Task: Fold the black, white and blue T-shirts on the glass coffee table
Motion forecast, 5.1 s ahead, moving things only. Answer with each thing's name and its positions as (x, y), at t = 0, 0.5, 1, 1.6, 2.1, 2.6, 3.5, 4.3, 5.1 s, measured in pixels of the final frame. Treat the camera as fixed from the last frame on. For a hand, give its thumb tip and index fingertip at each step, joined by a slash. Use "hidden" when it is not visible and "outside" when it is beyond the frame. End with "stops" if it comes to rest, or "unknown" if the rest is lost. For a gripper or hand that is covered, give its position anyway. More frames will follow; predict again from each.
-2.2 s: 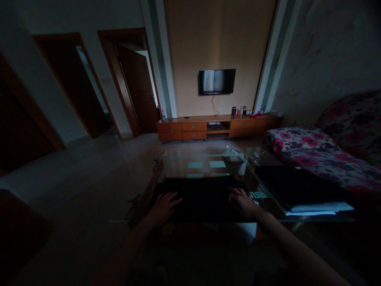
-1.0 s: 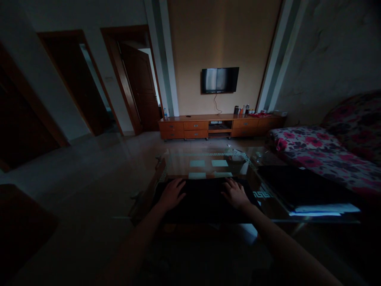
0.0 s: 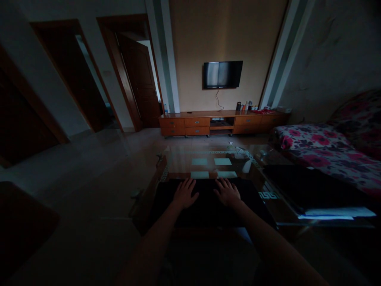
black T-shirt: (208, 203) (208, 205) (210, 206) (209, 204) (211, 204) (210, 203) (210, 198) stops
left hand: (199, 194)/(196, 182) (206, 193)/(205, 181) (192, 188)/(185, 178) (187, 187)/(180, 177) (202, 187)/(201, 176) (195, 188)/(190, 177) (194, 196)/(193, 186) (204, 202)/(200, 184) (196, 196)/(190, 183)
right hand: (215, 190)/(217, 181) (203, 187)/(204, 179) (228, 188)/(232, 179) (231, 187)/(243, 178) (207, 185)/(212, 175) (216, 189)/(222, 179) (225, 192)/(230, 181) (214, 197)/(218, 183) (222, 191)/(225, 181)

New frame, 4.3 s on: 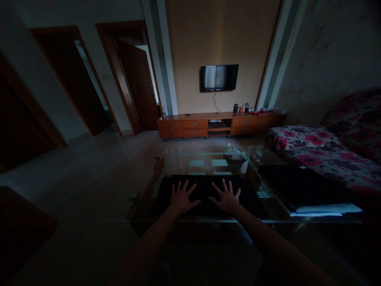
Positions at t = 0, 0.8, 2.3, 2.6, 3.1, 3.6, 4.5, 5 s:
black T-shirt: (205, 196) (207, 196) (207, 201) (211, 201) (230, 199) (229, 202) (230, 201) (235, 201)
left hand: (200, 203)/(196, 185) (192, 197)/(187, 184) (168, 200)/(167, 195) (181, 182)/(179, 175) (190, 185)/(190, 186) (193, 193)/(193, 194) (197, 198)/(195, 200) (197, 200)/(196, 202)
right hand: (210, 197)/(214, 183) (217, 192)/(220, 181) (232, 188)/(232, 183) (230, 180)/(225, 181) (242, 185)/(240, 183) (237, 191)/(237, 192) (234, 186)/(235, 187) (246, 187)/(249, 183)

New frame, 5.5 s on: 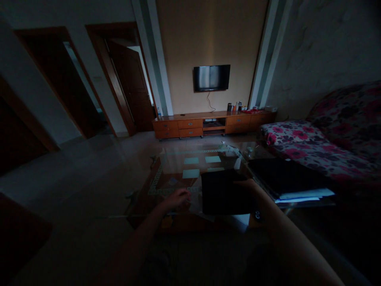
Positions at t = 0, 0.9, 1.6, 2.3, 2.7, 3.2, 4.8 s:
black T-shirt: (226, 192) (204, 211) (200, 220) (199, 224) (199, 229) (199, 218) (203, 196)
left hand: (192, 194)/(190, 196) (201, 201)/(200, 188) (200, 200)/(202, 192) (199, 206)/(203, 199) (202, 209)/(204, 207) (201, 203)/(202, 196) (178, 174)/(180, 171)
right hand: (233, 184)/(238, 184) (212, 200)/(209, 192) (207, 200)/(197, 189) (208, 204)/(202, 200) (203, 208)/(204, 203) (205, 198)/(205, 181) (219, 167)/(219, 165)

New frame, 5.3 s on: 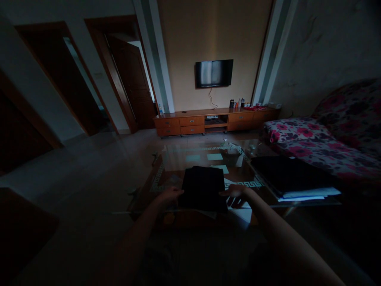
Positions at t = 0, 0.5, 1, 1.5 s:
right hand: (218, 194)/(225, 199) (217, 194)/(224, 199) (218, 191)/(221, 184) (203, 202)/(203, 188)

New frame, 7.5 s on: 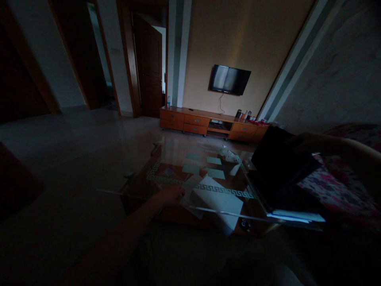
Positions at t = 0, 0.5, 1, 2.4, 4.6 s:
black T-shirt: hidden hidden (285, 183) (287, 188) (280, 166)
left hand: (181, 200)/(184, 198) (181, 200)/(185, 196) (184, 199)/(185, 198) (179, 191)/(179, 179) (198, 175)/(202, 175)

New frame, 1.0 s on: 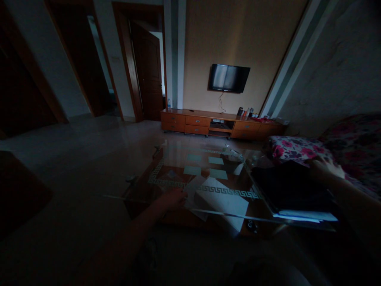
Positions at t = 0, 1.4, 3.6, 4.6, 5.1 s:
black T-shirt: (290, 181) (293, 187) (282, 164) (224, 210) (210, 213)
left hand: (185, 202)/(186, 200) (180, 194)/(180, 181) (197, 177)/(202, 177) (218, 189)/(218, 188) (209, 182)/(209, 182)
right hand: (306, 161)/(303, 163) (222, 198)/(225, 188) (296, 160)/(297, 158) (221, 183)/(223, 185) (218, 187)/(215, 185)

